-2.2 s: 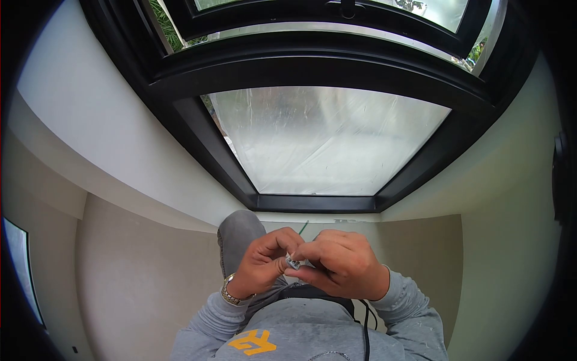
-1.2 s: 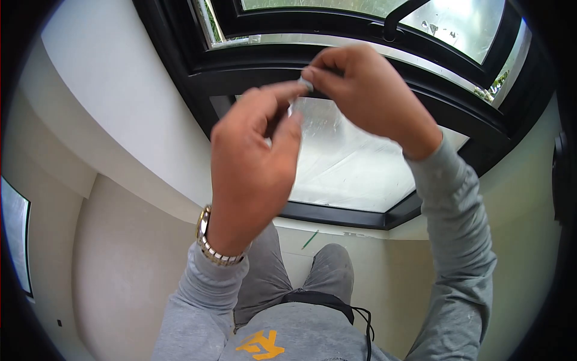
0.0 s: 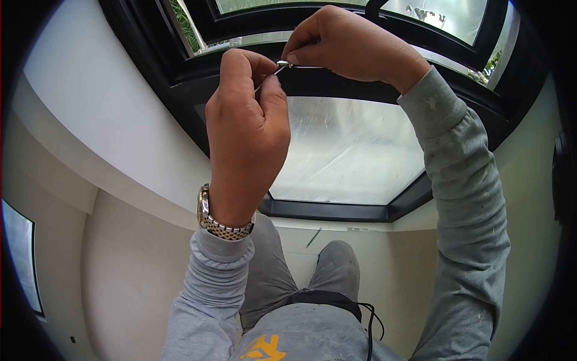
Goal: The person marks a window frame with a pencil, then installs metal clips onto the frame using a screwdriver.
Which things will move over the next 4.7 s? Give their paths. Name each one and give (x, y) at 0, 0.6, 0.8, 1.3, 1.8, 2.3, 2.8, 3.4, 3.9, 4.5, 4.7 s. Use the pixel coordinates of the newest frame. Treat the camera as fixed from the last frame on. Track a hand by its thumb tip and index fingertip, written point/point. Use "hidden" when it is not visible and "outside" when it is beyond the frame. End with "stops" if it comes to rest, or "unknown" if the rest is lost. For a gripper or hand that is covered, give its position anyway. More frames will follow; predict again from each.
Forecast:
silver L-shaped hex key: (269, 79) (272, 79) (273, 74) (233, 83) (259, 73) (280, 82) (270, 76) (273, 85) (275, 74) (280, 72) (285, 71)
left hand: (270, 78)/(265, 72) (261, 90)/(261, 81) (263, 82)/(265, 70) (249, 90)/(256, 71) (266, 71)/(272, 59) (284, 76)/(286, 67) (284, 76)/(268, 77) (271, 79)/(282, 68) (274, 82)/(279, 69) (286, 75)/(288, 71) (285, 73)/(290, 70)

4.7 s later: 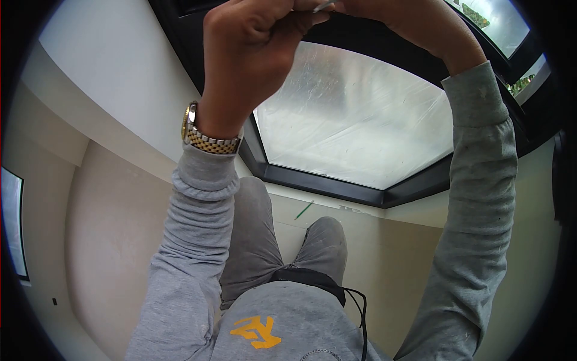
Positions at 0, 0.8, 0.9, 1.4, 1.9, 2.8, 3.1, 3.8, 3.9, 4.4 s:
silver L-shaped hex key: (322, 6) hidden hidden hidden hidden (323, 17) (324, 22) (326, 31) (326, 32) hidden
left hand: (321, 9)/(329, 6) (320, 16)/(326, 12) (317, 16)/(322, 9) (325, 8)/outside outside/(329, 4) (311, 21)/(329, 13) (283, 16)/(313, 11) (324, 32)/(346, 21) (325, 35)/(344, 24) (288, 21)/(313, 7)

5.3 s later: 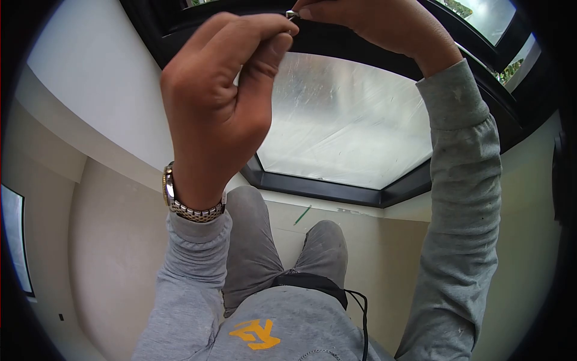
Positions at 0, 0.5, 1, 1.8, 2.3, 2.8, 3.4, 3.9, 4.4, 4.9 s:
silver L-shaped hex key: hidden (273, 33) (286, 19) (289, 19) (289, 35) (283, 36) (280, 27) (275, 30) (269, 34) (284, 24)
left hand: (285, 42)/(293, 30) (275, 48)/(279, 19) (252, 34)/(274, 24) (277, 34)/(278, 17) (289, 46)/(295, 33) (282, 48)/(290, 30) (270, 38)/(259, 40) (299, 40)/(301, 28) (292, 48)/(304, 23) (258, 43)/(275, 24)

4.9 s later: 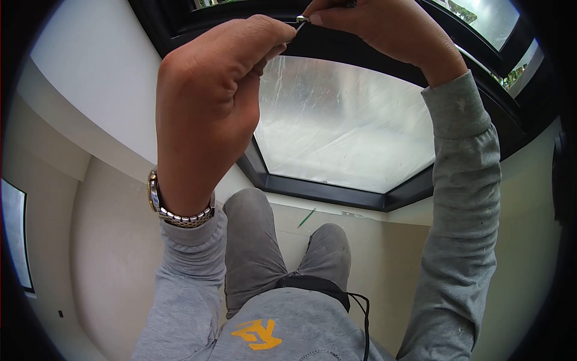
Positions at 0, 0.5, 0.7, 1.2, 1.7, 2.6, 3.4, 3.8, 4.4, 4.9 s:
left hand: (271, 48)/(288, 29) (303, 41)/(289, 54) (298, 40)/(281, 57) (297, 37)/(291, 24) (305, 35)/(320, 23) (368, 27)/(322, 64) (373, 31)/(328, 63) (345, 42)/(314, 63) (326, 57)/(311, 57) (277, 46)/(289, 37)

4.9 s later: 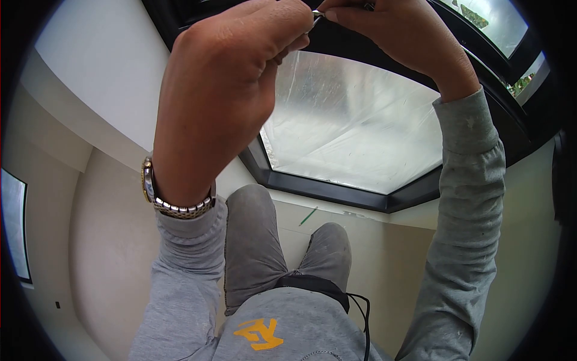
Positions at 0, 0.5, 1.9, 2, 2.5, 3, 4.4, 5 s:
small silver metal clip: (318, 14) (319, 10) hidden hidden (318, 13) (318, 12) outside outside
silver L-shaped hex key: (315, 22) hidden hidden hidden hidden (312, 24) outside (308, 8)
bunch of spare metal clips: (368, 6) (370, 6) (369, 5) (369, 5) (369, 5) (369, 7) (384, 36) (376, 106)
left hand: (294, 36)/(306, 28) (275, 31)/(318, 20) (356, 22)/(342, 35) (375, 25)/(344, 46) (329, 7)/(334, 59) (314, 35)/(301, 60) (310, 24)/(315, 6) (252, 18)/(316, 21)
right hand: (338, 13)/(333, 10) (338, 13)/(335, 13) (338, 12)/(336, 14) (336, 11)/(335, 14) (340, 10)/(336, 11) (338, 9)/(336, 11) (329, 17)/(330, 17) (385, 60)/(366, 76)

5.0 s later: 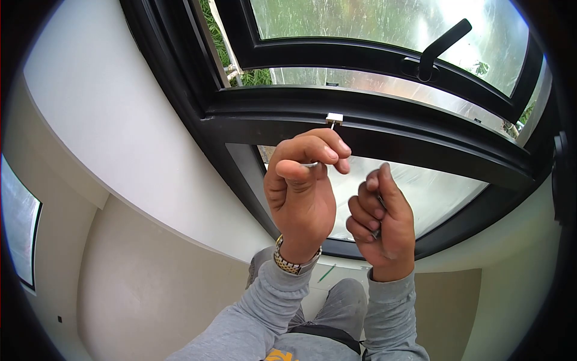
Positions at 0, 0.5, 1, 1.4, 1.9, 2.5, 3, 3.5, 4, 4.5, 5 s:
silver L-shaped hex key: (321, 152) (325, 147) (328, 142) (339, 125) (318, 165) (345, 85) (334, 86) (326, 79) (321, 77) (319, 75) (329, 75)
bunch of spare metal clips: (380, 212) (398, 248) (456, 147) (412, 172) hidden hidden hidden hidden hidden hidden hidden
left hand: (274, 171)/(328, 160) (350, 145)/(328, 173) (352, 160)/(333, 145) (347, 152)/(339, 145) (315, 157)/(321, 138) (331, 126)/(332, 118) (341, 121)/(339, 110) (337, 111)/(328, 107) (329, 107)/(320, 104) (333, 105)/(325, 102) (333, 104)/(324, 101)
right hand: (390, 163)/(372, 185) (405, 188)/(389, 209) (410, 117)/(407, 119) (375, 150)/(376, 146) (329, 155)/(334, 136) (366, 81)/(381, 68) (337, 53)/(368, 58) (323, 45)/(344, 54) (325, 36)/(355, 62) (317, 38)/(354, 64) (319, 37)/(347, 41)

